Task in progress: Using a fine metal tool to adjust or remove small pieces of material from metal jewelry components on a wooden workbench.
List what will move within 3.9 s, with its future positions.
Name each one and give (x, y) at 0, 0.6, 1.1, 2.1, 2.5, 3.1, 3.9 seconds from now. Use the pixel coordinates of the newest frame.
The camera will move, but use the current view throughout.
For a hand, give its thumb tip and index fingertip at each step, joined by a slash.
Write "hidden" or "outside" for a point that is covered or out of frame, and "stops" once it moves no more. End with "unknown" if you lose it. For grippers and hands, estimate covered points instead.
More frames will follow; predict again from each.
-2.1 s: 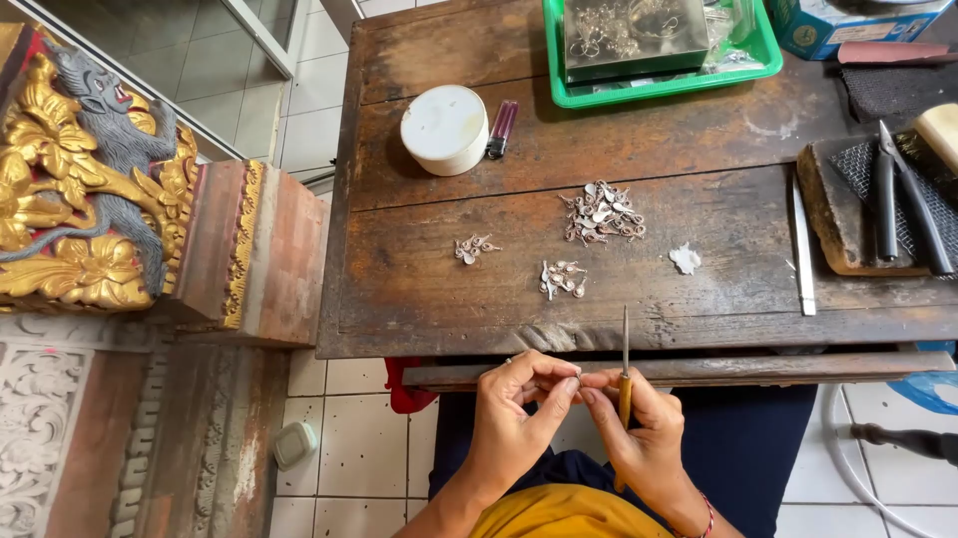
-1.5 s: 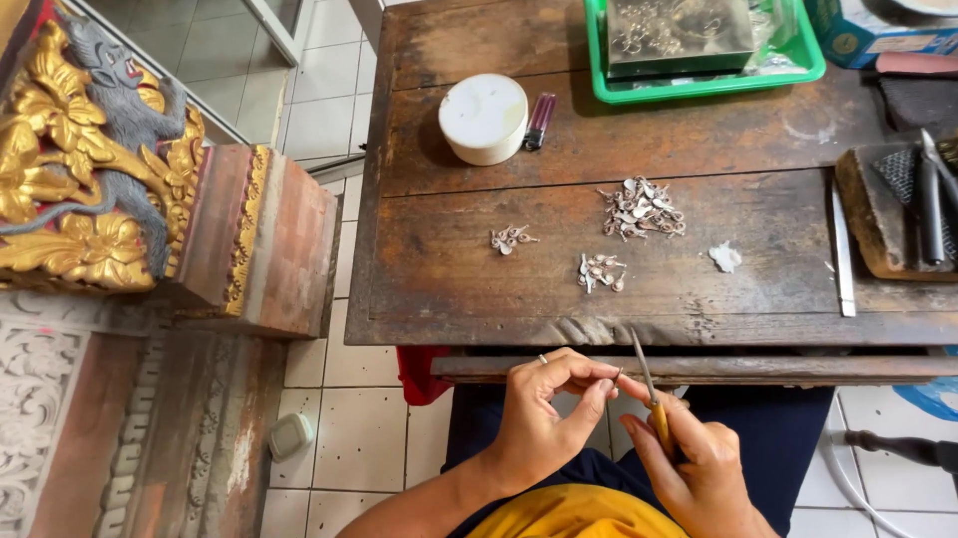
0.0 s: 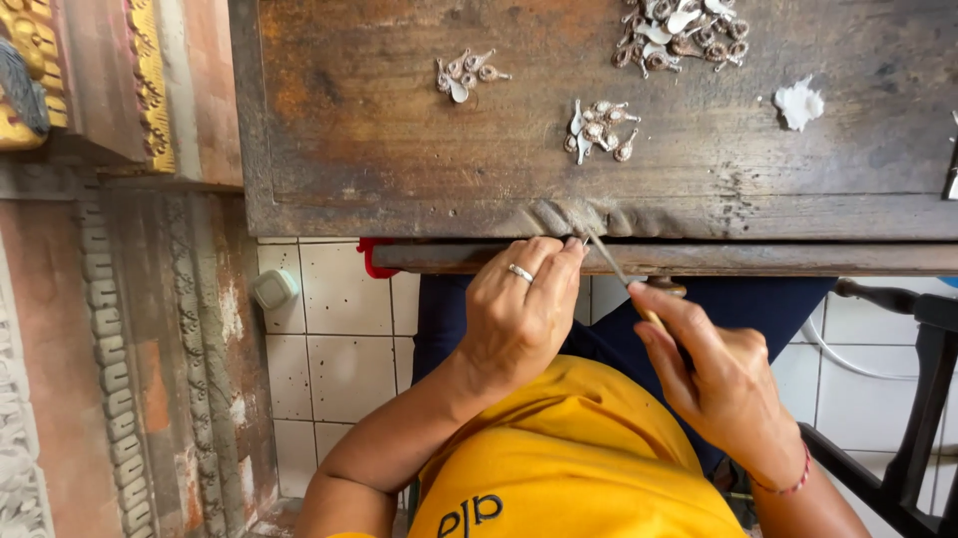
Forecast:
needle file with wooden handle: (636, 294) (646, 277) (598, 234) (598, 237) (671, 285) (619, 277) (603, 263)
left hand: (581, 246)/(580, 252) (583, 245)/(578, 263) (583, 245)/(575, 269) (579, 241)/(574, 259) (586, 270)/(581, 274) (580, 247)/(579, 271) (581, 243)/(580, 266)
right hand: (644, 333)/(639, 289) (653, 322)/(651, 279) (616, 279)/(604, 241) (629, 282)/(604, 248) (672, 323)/(676, 273) (636, 325)/(628, 286) (626, 317)/(616, 273)

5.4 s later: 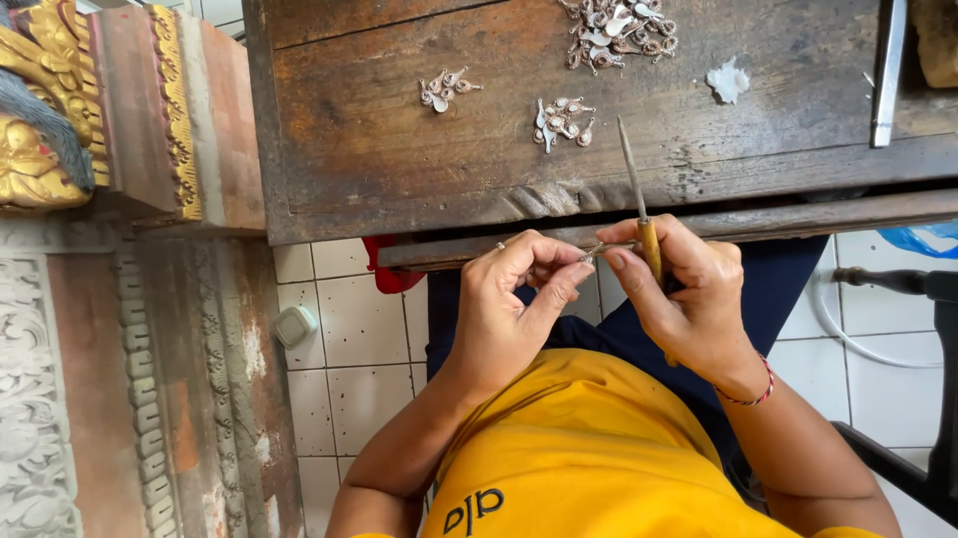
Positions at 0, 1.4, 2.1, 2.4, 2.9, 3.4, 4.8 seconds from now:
needle file with wooden handle: (647, 229) (631, 223) (617, 264) (611, 279) (601, 257) (641, 224) (610, 293)
small silver jewelry piece: (591, 253) (579, 249) (558, 216) (558, 216) (559, 209) (566, 225) (566, 219)
left hand: (586, 265)/(582, 265) (571, 255)/(573, 255) (553, 225)/(554, 227) (550, 222)/(556, 225) (549, 217)/(557, 233) (564, 237)/(561, 241) (560, 225)/(564, 229)
right hand: (613, 251)/(606, 236) (596, 242)/(585, 246) (626, 282)/(616, 245) (619, 301)/(602, 266) (622, 292)/(604, 271) (634, 244)/(627, 203) (623, 302)/(606, 270)

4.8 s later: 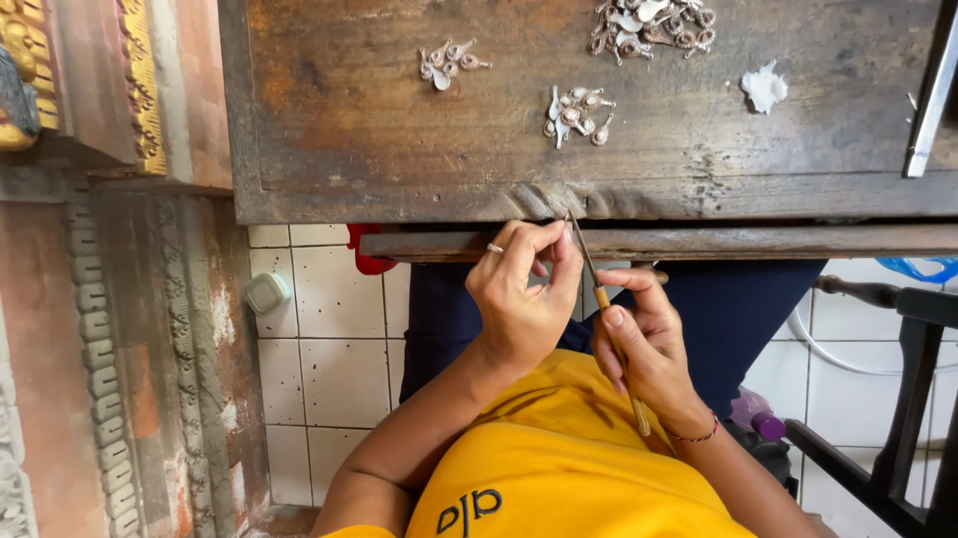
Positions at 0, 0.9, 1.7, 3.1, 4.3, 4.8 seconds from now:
needle file with wooden handle: (603, 299) (616, 261) (622, 279) (611, 258) (682, 278) (657, 244)
small silver jewelry piece: (567, 221) (565, 223) (565, 220) (570, 219) (588, 251) (590, 277)
left hand: (560, 227)/(564, 232) (560, 224)/(564, 243) (554, 228)/(556, 255) (548, 228)/(553, 255) (575, 259)/(593, 245) (576, 272)/(594, 265)
right hand: (616, 310)/(601, 275) (625, 277)/(605, 241) (639, 292)/(614, 263) (637, 295)/(614, 268) (657, 297)/(666, 248) (609, 264)/(604, 263)

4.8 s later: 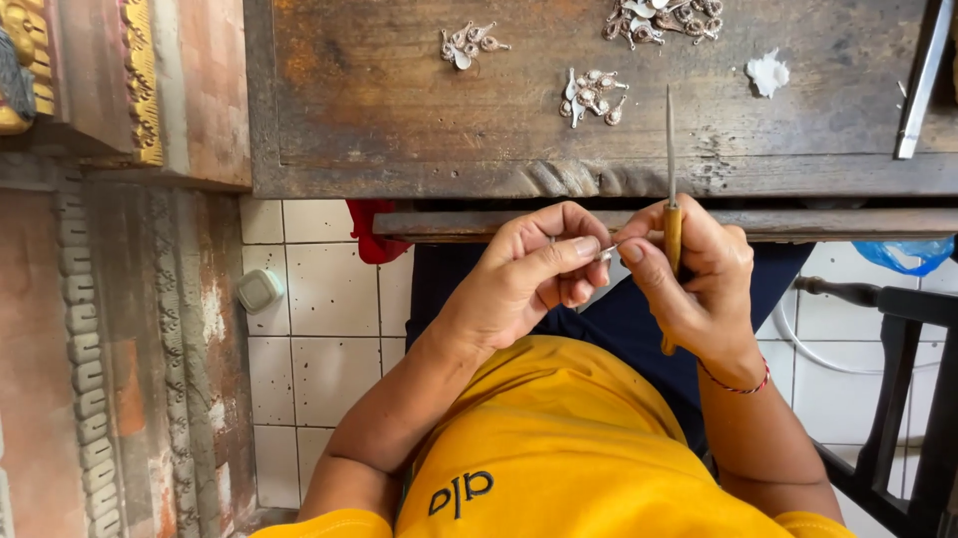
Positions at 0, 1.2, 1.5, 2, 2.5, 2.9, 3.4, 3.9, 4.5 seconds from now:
needle file with wooden handle: (672, 218) (630, 250) (619, 247) (619, 244) (615, 235) (689, 226) (662, 203) (643, 248) (595, 208)
small silver jewelry piece: (606, 251) (580, 196) (574, 191) (577, 190) (580, 192) (581, 226) (600, 228) (582, 199) (584, 201)
left hand: (594, 244)/(610, 240) (580, 204)/(577, 204) (579, 203)/(578, 203) (577, 197)/(581, 200) (581, 197)/(583, 203) (581, 232)/(575, 238) (590, 239)/(590, 228) (578, 203)/(579, 223) (579, 205)/(577, 232)
right hand: (625, 238)/(620, 238) (638, 277)/(625, 242) (639, 281)/(619, 257) (642, 287)/(628, 252) (638, 273)/(622, 242) (644, 235)/(648, 202) (622, 220)/(614, 226) (650, 261)/(644, 224) (629, 242)/(601, 217)

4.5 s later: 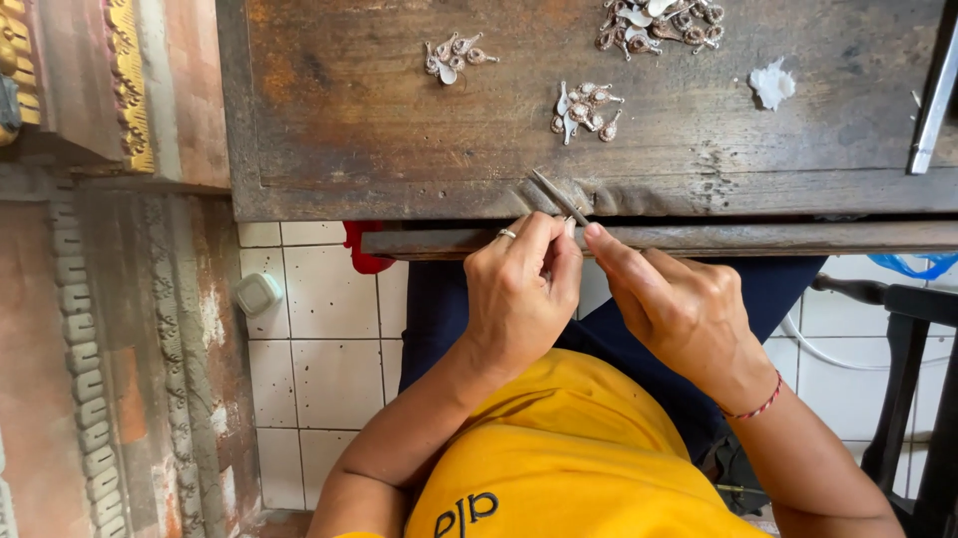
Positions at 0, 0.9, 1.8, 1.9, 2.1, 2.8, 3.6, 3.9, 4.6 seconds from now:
needle file with wooden handle: (584, 223) (614, 273) (627, 263) (616, 268) (589, 231) (636, 230) (623, 275) (597, 231) (620, 245)
small silver jewelry piece: (570, 218) (571, 218) (576, 215) (575, 214) (574, 215) (590, 241) (578, 211) stops
left hand: (565, 222)/(564, 250) (561, 223)/(561, 241) (566, 222)/(560, 244) (561, 223)/(560, 246) (563, 224)/(560, 248) (576, 249)/(571, 264) (571, 220)/(568, 239) stops
right hand: (619, 257)/(589, 232) (631, 318)/(623, 278) (647, 309)/(636, 267) (636, 314)/(625, 276) (611, 268)/(598, 237) (607, 250)/(611, 215) (632, 299)/(621, 262) (610, 271)/(591, 246) (635, 283)/(610, 251)

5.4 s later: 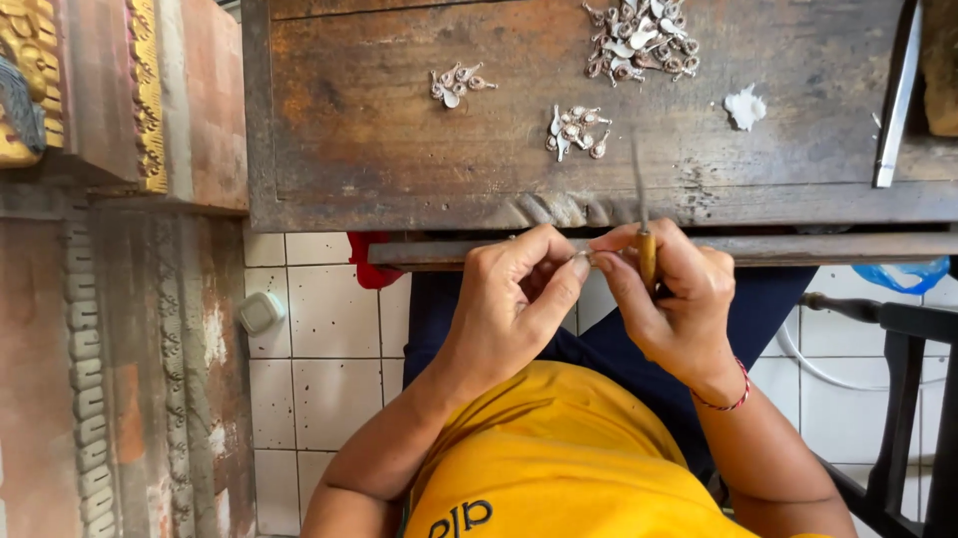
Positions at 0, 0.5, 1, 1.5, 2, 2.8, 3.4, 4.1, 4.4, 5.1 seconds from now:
needle file with wooden handle: (647, 244) (665, 276) (648, 247) (622, 244) (614, 251) (617, 245) (623, 285) (601, 281) (588, 255) (577, 240)
small silver jewelry piece: (585, 256) (594, 252) (596, 260) (580, 273) (580, 275) (582, 269) (567, 239) (573, 229) stops
left hand: (586, 262)/(577, 286) (593, 256)/(604, 244) (592, 259)/(586, 268) (576, 282)/(572, 295) (576, 285)/(570, 292) (580, 278)/(574, 293) (553, 247)/(559, 261) (559, 238)/(561, 250) (560, 239)/(561, 251) (558, 238)/(556, 263)
right hand: (602, 251)/(602, 243) (604, 265)/(609, 262) (613, 258)/(645, 289) (594, 274)/(601, 285) (595, 278)/(594, 280) (594, 275)/(595, 279) (627, 304)/(628, 270) (614, 320)/(604, 289) (598, 296)/(589, 257) (597, 283)/(582, 246)

